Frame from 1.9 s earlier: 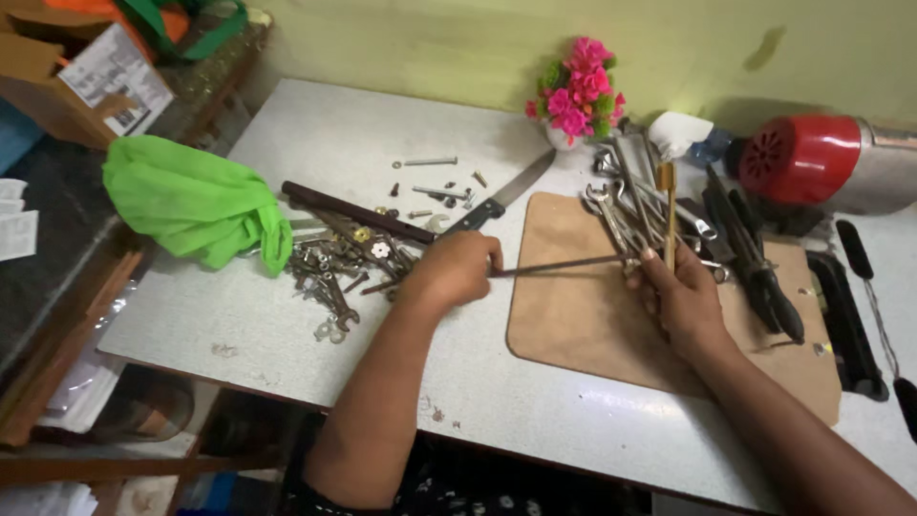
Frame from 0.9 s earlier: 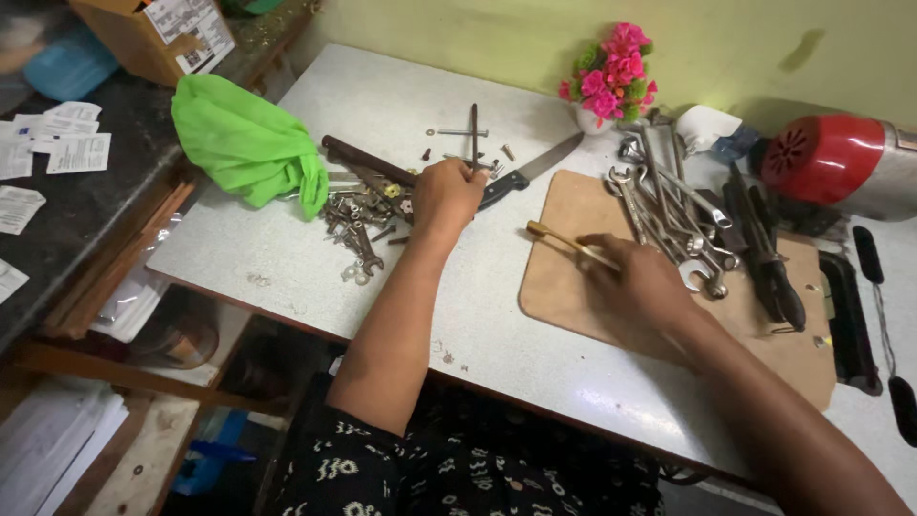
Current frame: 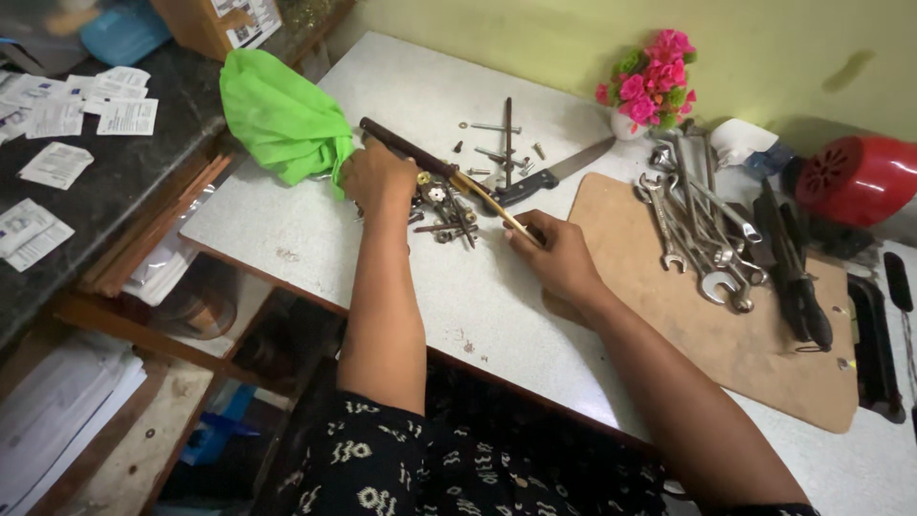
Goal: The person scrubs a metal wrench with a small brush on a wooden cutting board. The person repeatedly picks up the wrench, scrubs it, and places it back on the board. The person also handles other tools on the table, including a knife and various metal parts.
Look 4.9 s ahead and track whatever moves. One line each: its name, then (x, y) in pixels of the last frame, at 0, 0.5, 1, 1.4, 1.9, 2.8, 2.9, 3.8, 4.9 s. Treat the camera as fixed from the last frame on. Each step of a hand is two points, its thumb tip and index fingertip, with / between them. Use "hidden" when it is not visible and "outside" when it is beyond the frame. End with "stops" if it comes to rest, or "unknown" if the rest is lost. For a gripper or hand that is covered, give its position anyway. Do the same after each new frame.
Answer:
small yellow-brown brush: (496, 206) (494, 210) (558, 154) (647, 179) (650, 190) (615, 278) (625, 273) (627, 277) (678, 253)
double open-ended metal wrench: hidden (405, 136) (467, 121) (590, 191) (614, 245) (619, 240) (621, 236) (624, 237) (619, 244)
left hand: (408, 161)/(375, 147) (421, 158)/(403, 150) (472, 120)/(463, 109) (569, 172)/(566, 161) (595, 262)/(603, 245) (573, 291)/(573, 254) stops
right hand: (509, 237)/(512, 227) (506, 238)/(509, 232) (557, 193)/(551, 191) (618, 219)/(622, 219) (651, 222)/(663, 216) (649, 305)/(635, 284) (670, 275)/(643, 267) (662, 297)/(648, 278) (701, 281)/(694, 266)

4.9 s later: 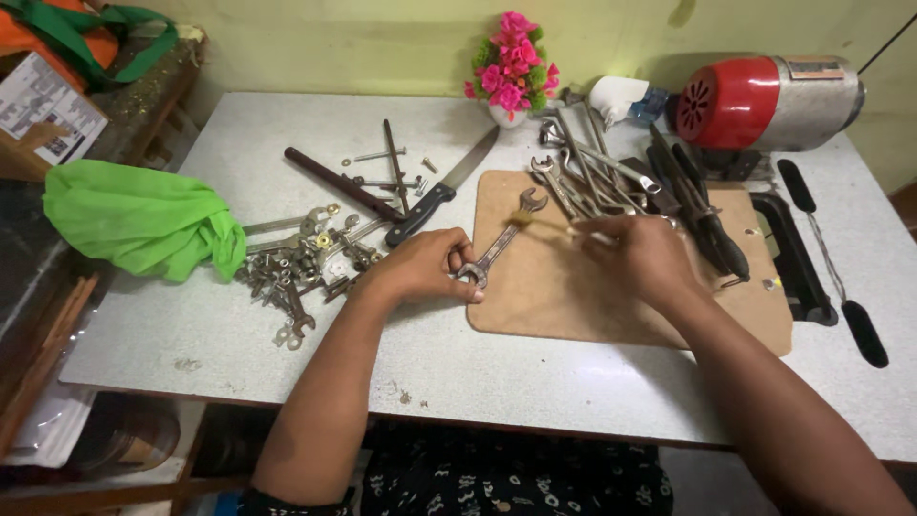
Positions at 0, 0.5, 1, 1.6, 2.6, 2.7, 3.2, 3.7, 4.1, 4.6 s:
small yellow-brown brush: (563, 228) (528, 255) (502, 275) (509, 264) (521, 276) (519, 281) (564, 218) (565, 214) (558, 215) (548, 226)
left hand: (477, 303)/(467, 265) (473, 306)/(466, 261) (471, 304)/(464, 257) (469, 303)/(466, 257) (464, 296)/(465, 263) (464, 295)/(464, 264) (493, 284)/(493, 241) (485, 290)/(503, 237) stops
right hand: (592, 249)/(583, 235) (562, 264)/(547, 251) (533, 284)/(522, 277) (549, 279)/(531, 262) (557, 284)/(545, 269) (553, 289)/(539, 274) (589, 236)/(587, 219) (584, 234)/(585, 216) (576, 230)/(573, 214) (571, 246)/(566, 226)

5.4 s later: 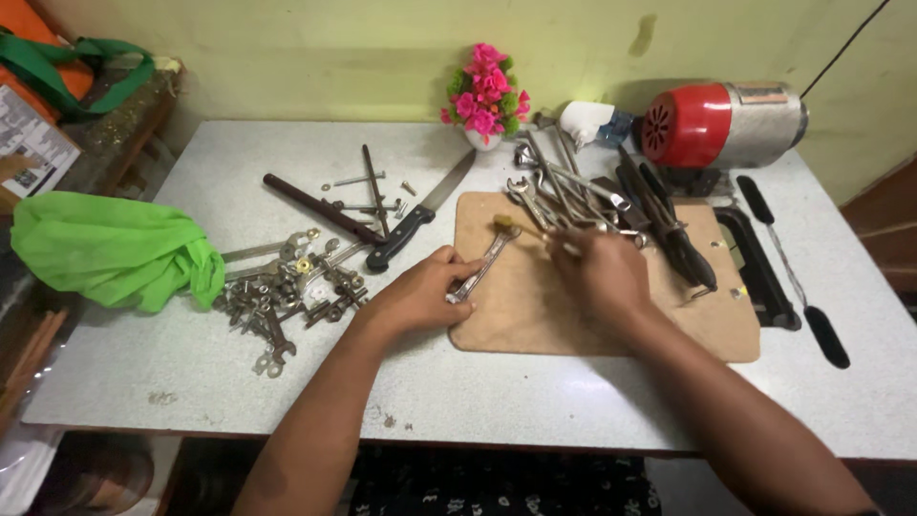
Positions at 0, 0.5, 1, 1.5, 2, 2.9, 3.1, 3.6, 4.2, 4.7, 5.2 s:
small yellow-brown brush: (539, 235) (550, 237) (535, 254) (561, 230) (494, 277) (535, 246) (547, 237) (489, 287) (544, 239) (532, 241) (528, 248)
double open-ended metal wrench: (484, 262) (484, 261) (483, 263) (481, 246) (475, 241) (478, 252) (480, 253) (487, 254) (479, 259) stops
left hand: (471, 311)/(484, 263) (471, 310)/(485, 261) (471, 310)/(484, 260) (454, 287)/(463, 254) (455, 285)/(455, 239) (463, 294)/(452, 263) (463, 300)/(454, 268) (462, 307)/(454, 260) (461, 296)/(476, 256) (451, 305)/(471, 260) (451, 303)/(471, 257)
right hand: (552, 245)/(550, 231) (569, 249)/(568, 235) (548, 265)/(548, 249) (576, 244)/(575, 226) (524, 294)/(510, 275) (555, 265)/(548, 245) (568, 255)/(559, 236) (527, 301)/(519, 287) (565, 257)/(560, 243) (552, 256)/(546, 239) (549, 264)/(547, 248)

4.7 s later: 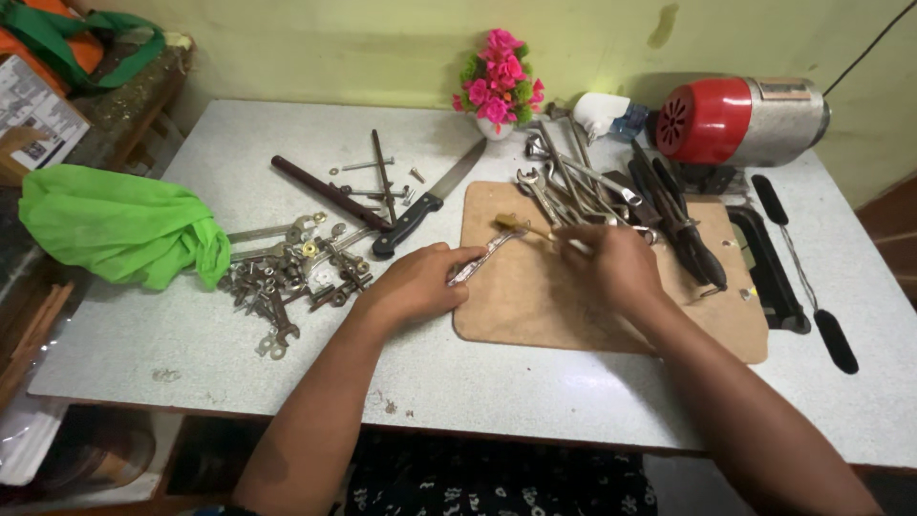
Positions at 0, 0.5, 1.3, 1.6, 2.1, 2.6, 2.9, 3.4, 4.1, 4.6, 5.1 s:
small yellow-brown brush: (543, 235) (540, 242) (563, 235) (557, 241) (555, 237) (561, 223) (548, 223) (541, 231) (528, 237) (547, 214) (550, 217)
double open-ended metal wrench: (484, 255) (485, 254) (485, 253) (481, 253) (477, 252) (473, 246) (471, 251) (472, 250) (470, 256) (494, 267) (500, 277)
left hand: (459, 295)/(481, 251) (460, 293)/(482, 248) (460, 293)/(482, 250) (458, 294)/(478, 251) (458, 293)/(478, 245) (459, 290)/(474, 239) (459, 291)/(474, 239) (458, 290)/(475, 238) (466, 289)/(467, 240) (481, 261)/(503, 255) (495, 276)/(508, 260)
right hand: (563, 250)/(557, 234) (560, 258)/(558, 242) (583, 246)/(580, 231) (579, 255)/(577, 242) (577, 252)/(573, 236) (580, 241)/(578, 224) (566, 240)/(562, 224) (552, 246)/(549, 228) (561, 254)/(545, 237) (562, 234)/(565, 217) (564, 239)/(566, 216)

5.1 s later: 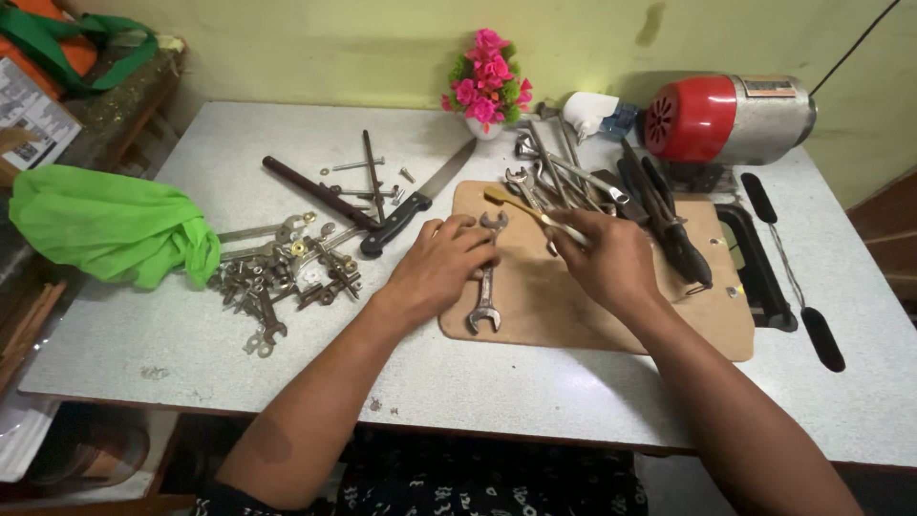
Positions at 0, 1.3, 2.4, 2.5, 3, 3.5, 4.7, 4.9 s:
small yellow-brown brush: (534, 214) (516, 237) (513, 232) (496, 253) (524, 216) (519, 218) (521, 223) (525, 226)
double open-ended metal wrench: (487, 274) (454, 241) stops
left hand: (481, 273)/(495, 258) (446, 285)/(442, 249) (448, 281)/(446, 234) (448, 284)/(447, 237) (437, 288)/(453, 241) stops
right hand: (549, 236)/(551, 213) (533, 251)/(531, 234) (533, 251)/(520, 243) (520, 265)/(511, 247) (536, 230)/(538, 216) (537, 235)/(537, 219) (536, 240)/(536, 222) (544, 248)/(542, 235)

